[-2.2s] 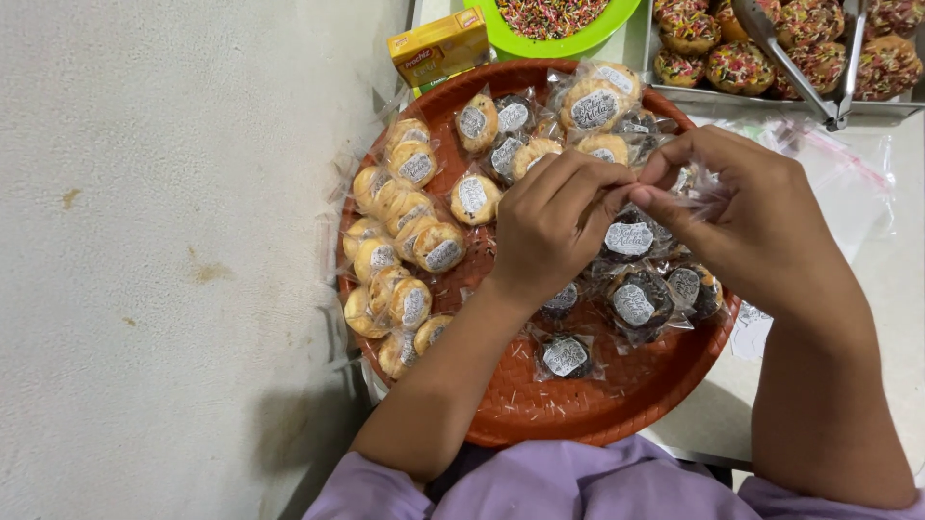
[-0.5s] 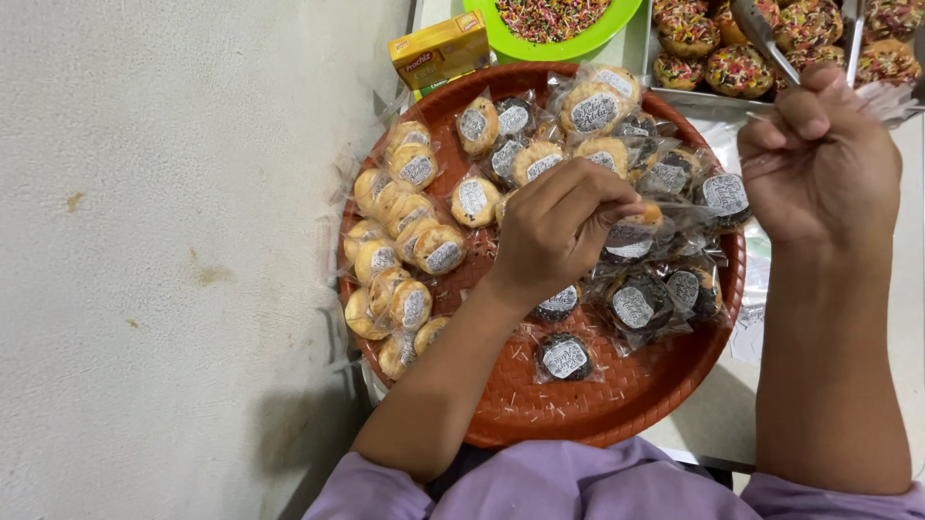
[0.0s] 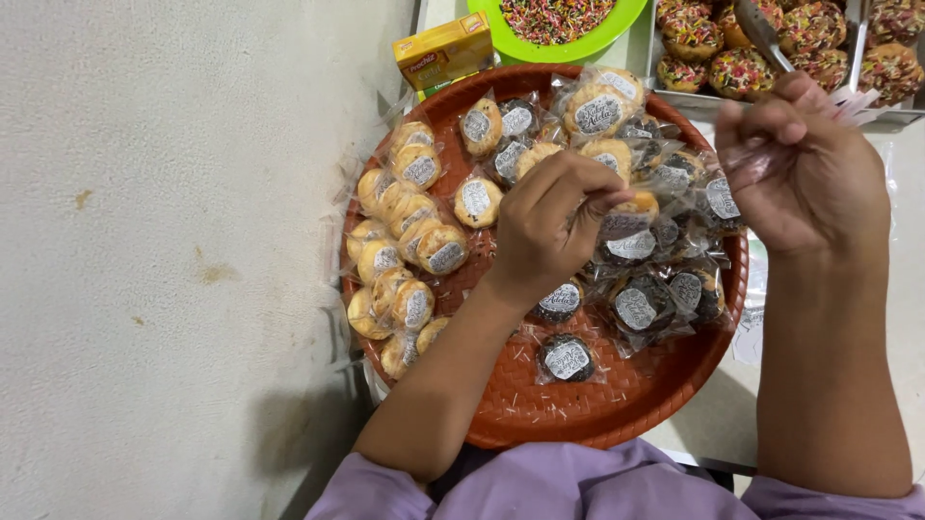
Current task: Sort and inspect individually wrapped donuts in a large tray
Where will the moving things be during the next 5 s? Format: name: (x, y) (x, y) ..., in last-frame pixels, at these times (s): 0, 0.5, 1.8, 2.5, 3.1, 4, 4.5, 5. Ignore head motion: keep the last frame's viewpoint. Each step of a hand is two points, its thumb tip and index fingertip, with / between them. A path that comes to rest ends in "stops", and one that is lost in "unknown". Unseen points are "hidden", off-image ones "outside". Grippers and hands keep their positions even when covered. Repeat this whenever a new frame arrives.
wrapped golden donut with label: (629, 215) (611, 184) (612, 172) (611, 162) (610, 164) (609, 156) (567, 122) (562, 123)
left hand: (628, 193)/(617, 186) (580, 159)/(577, 154) (576, 146)/(570, 151) (575, 153)/(576, 142) (568, 145)/(571, 145) (567, 147)/(571, 142) (521, 130)/(528, 134) (516, 132)/(523, 136)
right hand: (768, 108)/(798, 94) (719, 113)/(707, 136) (662, 132)/(666, 142) (658, 139)/(652, 140) (659, 131)/(670, 141) (657, 123)/(656, 142) (726, 110)/(707, 169) (601, 316)/(618, 310)

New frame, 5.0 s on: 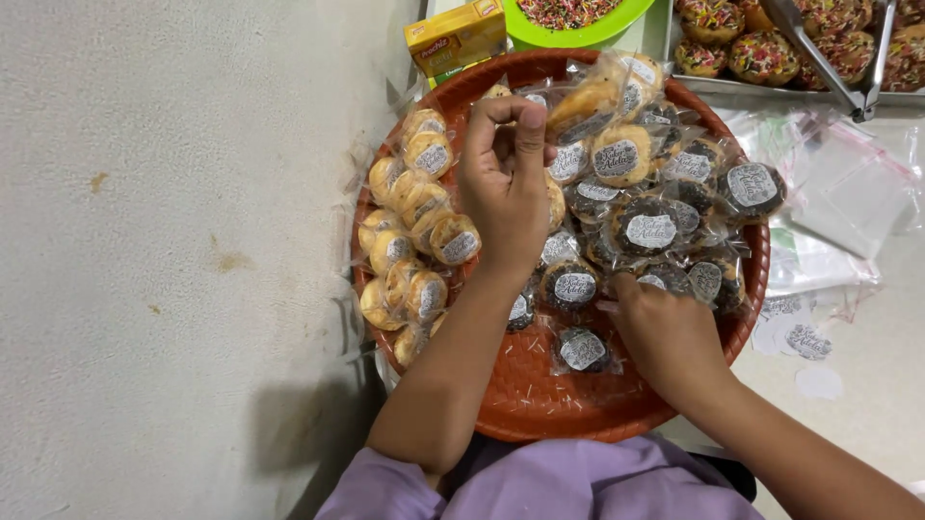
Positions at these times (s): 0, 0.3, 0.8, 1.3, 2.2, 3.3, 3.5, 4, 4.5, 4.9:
wrapped golden donut with label: (581, 107) (579, 105) (578, 107) (577, 108) (582, 118) (620, 139) (626, 141) (619, 141) (617, 148) (620, 137)
left hand: (534, 117)/(540, 122) (530, 116)/(539, 120) (529, 116)/(538, 123) (530, 116)/(539, 122) (535, 121)/(541, 129) (578, 128)/(580, 136) (582, 130)/(583, 137) (576, 132)/(578, 138) (572, 131)/(569, 135) (581, 129)/(577, 138)
right hand: (613, 308)/(630, 302) (614, 305)/(610, 306) (604, 310)/(622, 300) (622, 291)/(613, 292) (690, 118)/(707, 131) (659, 123)/(672, 106) (665, 113)/(672, 106) (669, 115)/(672, 114) (673, 107)/(670, 127) (673, 102)/(677, 128)

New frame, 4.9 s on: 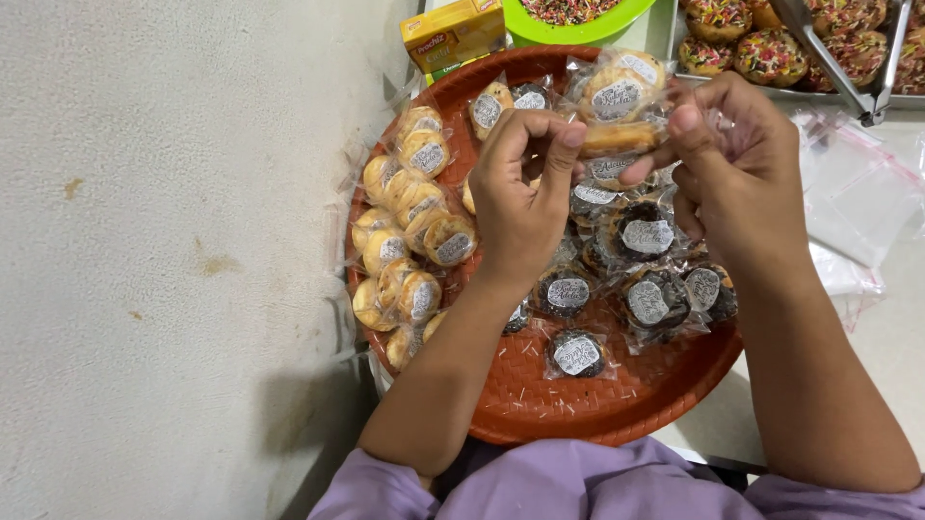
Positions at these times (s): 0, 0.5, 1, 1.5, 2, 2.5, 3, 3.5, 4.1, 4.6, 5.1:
wrapped golden donut with label: (617, 140) (614, 127) (612, 116) (613, 128) (674, 172) (589, 121) (504, 114) (476, 128) stops
wrapped golden ring donut with label: hidden hidden hidden hidden hidden hidden hidden (446, 347) (444, 344) (635, 256) (649, 202)
left hand: (577, 132)/(573, 141) (570, 134)/(564, 142) (561, 136)/(555, 158) (586, 142)/(552, 85) (633, 200)/(675, 190) (577, 142)/(529, 73) (505, 151)/(480, 93) (434, 227)/(427, 232) (443, 356)/(439, 335) (631, 211)/(629, 177) (634, 163)/(632, 149)
right hand: (673, 104)/(677, 131) (668, 105)/(669, 136) (669, 120)/(675, 153) (658, 136)/(667, 170) (699, 141)/(681, 131) (743, 118)/(718, 113) (825, 161)/(810, 159) (873, 152)/(839, 191) (756, 190)/(733, 237) (673, 257)/(640, 203) (682, 181)/(703, 173)

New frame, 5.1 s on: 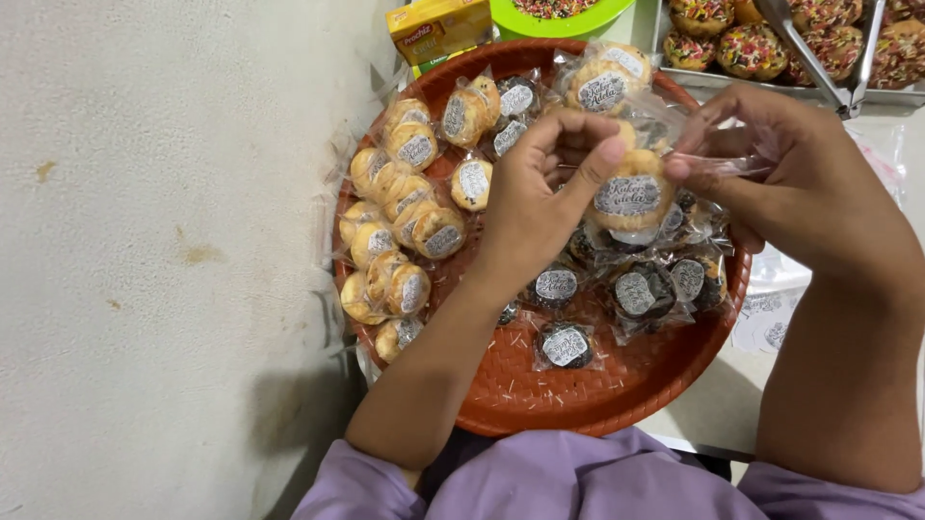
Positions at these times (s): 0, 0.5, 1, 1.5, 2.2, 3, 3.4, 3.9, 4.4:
wrapped golden ring donut with label: (630, 192) (623, 189) (635, 186) (633, 187) (629, 189) (623, 193) (616, 192) (607, 191) (598, 186)
left hand: (616, 153)/(614, 139) (603, 145)/(609, 135) (621, 167)/(628, 156) (633, 166)/(630, 151) (634, 171)/(622, 154) (628, 168)/(619, 160) (608, 155)/(601, 148) (600, 150)/(592, 148) (584, 140)/(577, 139)
right hand: (663, 172)/(683, 163) (820, 46)/(747, 101) (731, 91)/(699, 130) (639, 161)/(665, 156) (622, 179)/(649, 161) (665, 138)/(678, 152) (835, 36)/(816, 55) (800, 45)/(781, 75) (762, 68)/(755, 87)

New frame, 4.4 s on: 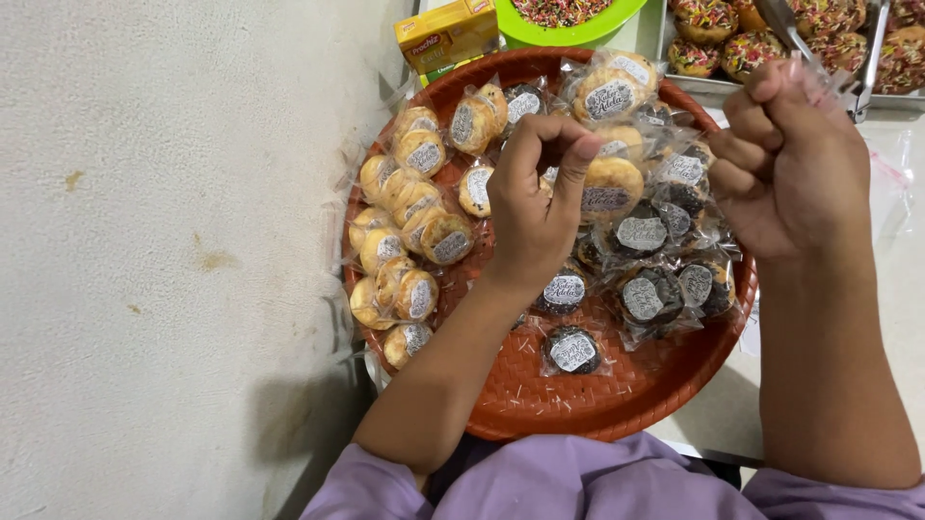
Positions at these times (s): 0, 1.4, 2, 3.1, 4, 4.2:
wrapped golden ring donut with label: (608, 191) (629, 201) (657, 186) (643, 171) (632, 157) (629, 151)
left hand: (594, 146)/(586, 145) (638, 175)/(637, 148) (519, 116)/(520, 119) (594, 141)/(592, 140) (586, 140)/(581, 142) (587, 138)/(586, 141)
right hand: (770, 74)/(764, 92) (648, 155)/(660, 161) (708, 134)/(723, 141) (700, 122)/(714, 135) (687, 122)/(689, 137) (687, 126)/(695, 142)

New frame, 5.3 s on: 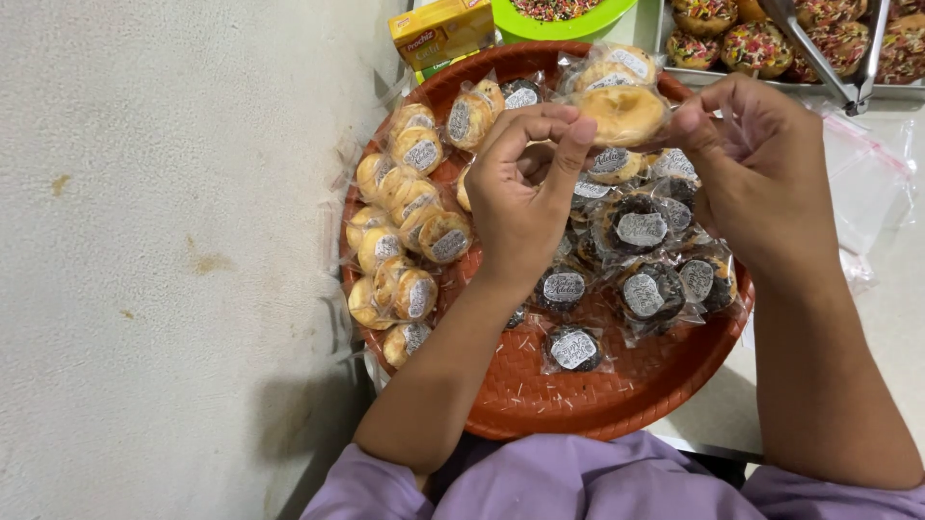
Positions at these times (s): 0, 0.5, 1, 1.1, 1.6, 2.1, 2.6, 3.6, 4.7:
wrapped golden ring donut with label: (619, 116) (616, 106) (623, 121) (619, 132) (638, 137) (658, 150) (643, 154) (562, 149) (557, 153)
left hand: (582, 132)/(575, 132) (565, 135)/(565, 145) (577, 151)/(538, 126) (606, 151)/(543, 91) (617, 165)/(607, 122) (581, 151)/(584, 81) (581, 137)/(606, 126) (536, 145)/(526, 96) (502, 207)/(520, 211)
right hand: (674, 106)/(681, 137) (667, 112)/(688, 142) (665, 131)/(685, 164) (660, 140)/(678, 170) (707, 102)/(699, 127) (686, 138)/(687, 98) (672, 146)/(692, 141) (766, 76)/(748, 98) (755, 114)/(728, 118)

